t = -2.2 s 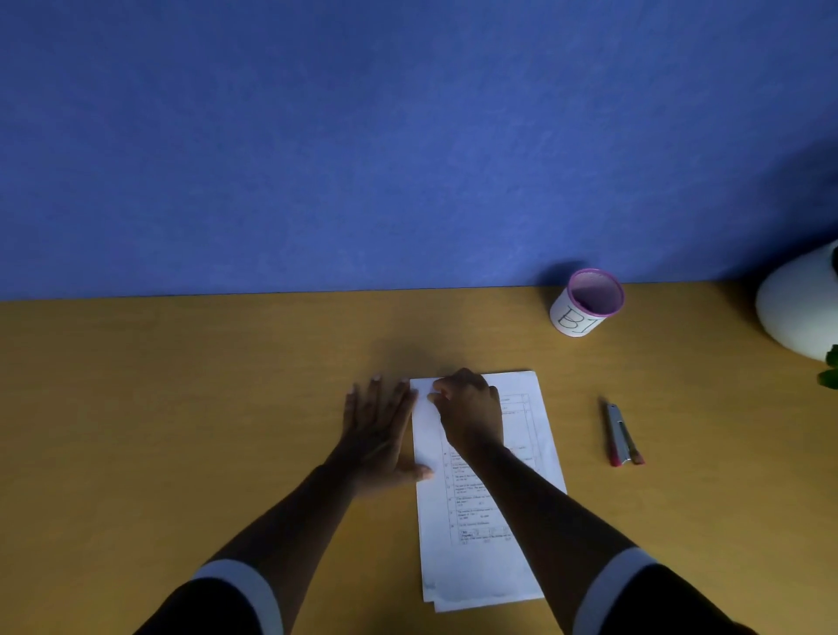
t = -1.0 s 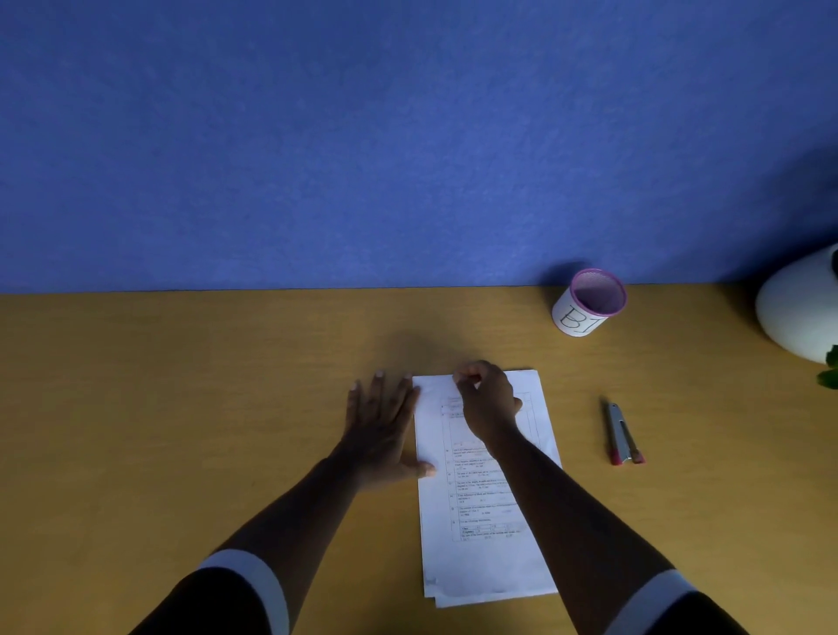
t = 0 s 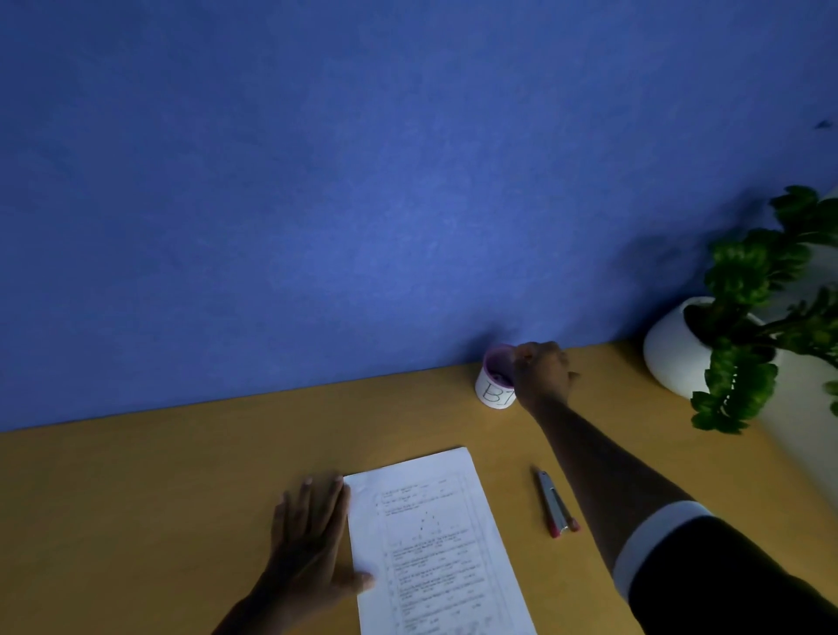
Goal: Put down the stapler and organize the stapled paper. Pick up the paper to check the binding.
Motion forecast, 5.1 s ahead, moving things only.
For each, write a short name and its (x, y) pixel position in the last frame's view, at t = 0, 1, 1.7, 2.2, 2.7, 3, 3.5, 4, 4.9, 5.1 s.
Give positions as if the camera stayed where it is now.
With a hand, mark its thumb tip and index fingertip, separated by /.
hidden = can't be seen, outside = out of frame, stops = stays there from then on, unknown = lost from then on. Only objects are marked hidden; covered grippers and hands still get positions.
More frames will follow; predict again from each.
stack of white printed papers: (429, 553) (429, 553) (429, 553) (436, 585) (444, 557) (441, 488) (433, 508) (440, 521) outside outside
left hand: (367, 612)/(333, 504) (364, 560)/(327, 479) (359, 549)/(320, 531) (360, 540)/(368, 534) (374, 516)/(392, 508) (351, 472)/(366, 467) (342, 512)/(358, 499) (349, 484)/(365, 502) (416, 495)/(442, 478) (418, 513)/(445, 492)
right hand: (515, 364)/(526, 354) (449, 487)/(463, 456) (437, 619)/(453, 533) (438, 620)/(454, 538) (476, 498)/(512, 470) (506, 456)/(495, 464) (494, 496)/(486, 482) (510, 470)/(504, 484) (513, 409)/(491, 396) (492, 423)/(501, 428)

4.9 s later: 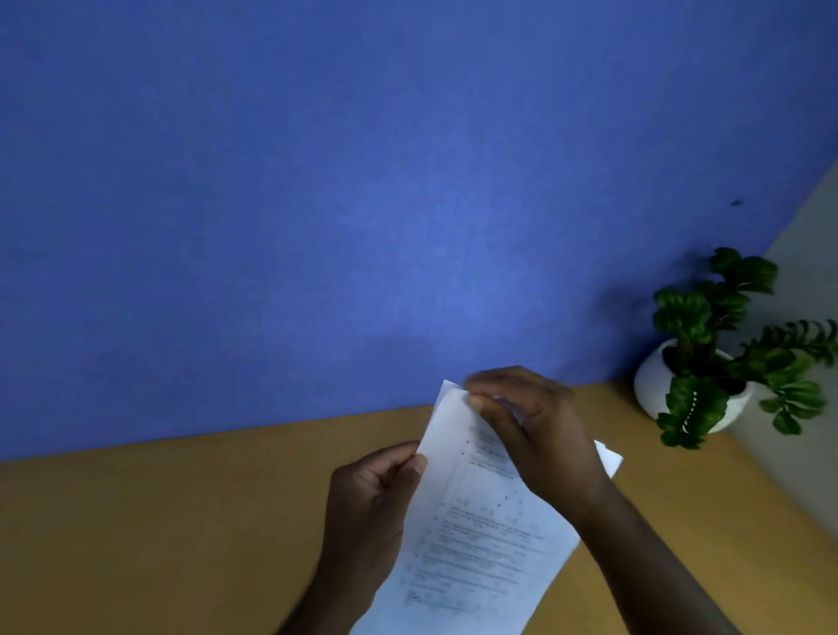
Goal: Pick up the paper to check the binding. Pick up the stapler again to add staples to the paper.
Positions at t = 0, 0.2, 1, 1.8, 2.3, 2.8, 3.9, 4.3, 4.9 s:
stack of white printed papers: (487, 530) (482, 536) (474, 539) (471, 541) (481, 555) (478, 550) (443, 534) (432, 514) (433, 516)
small silver and red stapler: (555, 524) (555, 524) (555, 524) (555, 524) (555, 524) (555, 524) (555, 524) (549, 508) (577, 421)
left hand: (419, 455)/(436, 443) (420, 467)/(438, 453) (428, 466)/(443, 419) (440, 447)/(463, 438) (439, 444)/(461, 421) (439, 447)/(466, 426) (396, 461)/(416, 462) (397, 454)/(412, 457) (397, 448)/(418, 447)
right hand: (478, 393)/(466, 388) (468, 407)/(474, 410) (475, 399)/(489, 422) (473, 418)/(473, 432) (477, 421)/(461, 416) (490, 424)/(470, 412) (575, 456)/(577, 455) (542, 513)/(560, 509) (565, 423)/(568, 432)

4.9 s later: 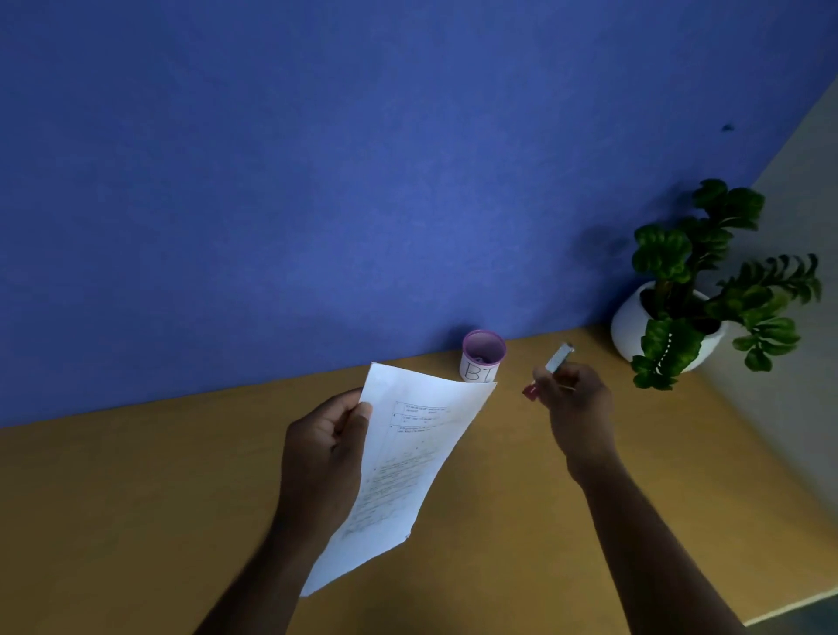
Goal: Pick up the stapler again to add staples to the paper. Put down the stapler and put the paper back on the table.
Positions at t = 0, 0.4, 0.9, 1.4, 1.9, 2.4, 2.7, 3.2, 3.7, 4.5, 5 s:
stack of white printed papers: (398, 471) (413, 488) (409, 508) (412, 519) (411, 515) (424, 513) (423, 511) (398, 491) (402, 475) (403, 437) (381, 410)
small silver and red stapler: (550, 368) (490, 359) (452, 418) (446, 416) (445, 410) (451, 397) (461, 387) (517, 373) (543, 430) (541, 461) (541, 461)
left hand: (359, 405)/(381, 402) (378, 416)/(405, 410) (387, 427)/(404, 425) (399, 429)/(403, 428) (403, 423)/(408, 423) (406, 424)/(412, 421) (391, 423)/(404, 416) (362, 419)/(373, 416) (359, 407)/(366, 407) (357, 377)/(364, 372) (292, 342)/(296, 335)
right hand: (538, 370)/(541, 379) (476, 353)/(478, 330) (457, 399)/(457, 362) (445, 405)/(446, 377) (442, 402)/(446, 382) (444, 395)/(448, 382) (449, 383)/(458, 363) (518, 380)/(532, 385) (541, 425)/(542, 441) (497, 397)/(473, 389) (455, 419)/(441, 417)

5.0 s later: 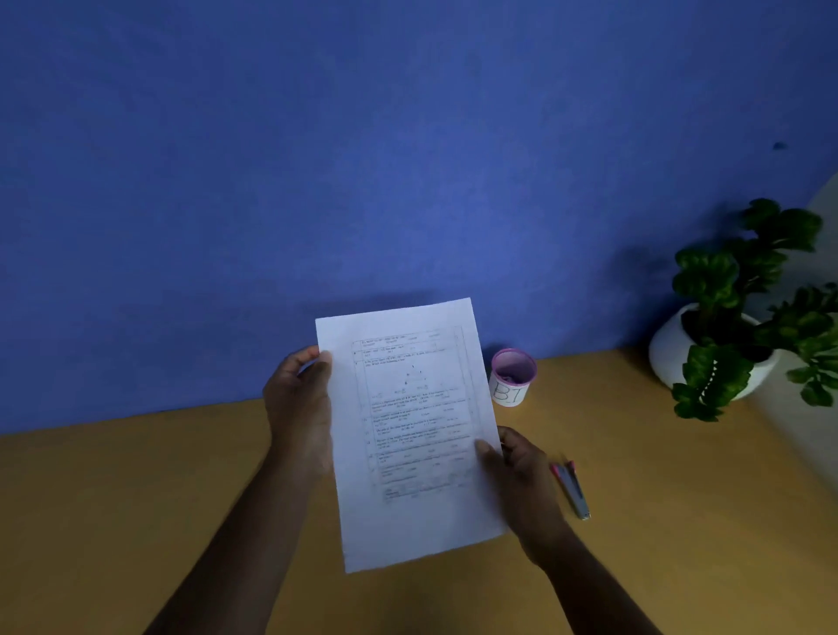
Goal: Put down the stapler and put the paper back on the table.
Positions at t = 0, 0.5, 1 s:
stack of white printed papers: (410, 429) (430, 448) (432, 446)
left hand: (326, 359)/(329, 353) (369, 485)/(386, 469) (383, 479)/(396, 469)
right hand: (483, 443)/(470, 440) (500, 453)/(491, 444) (504, 483)/(503, 467)

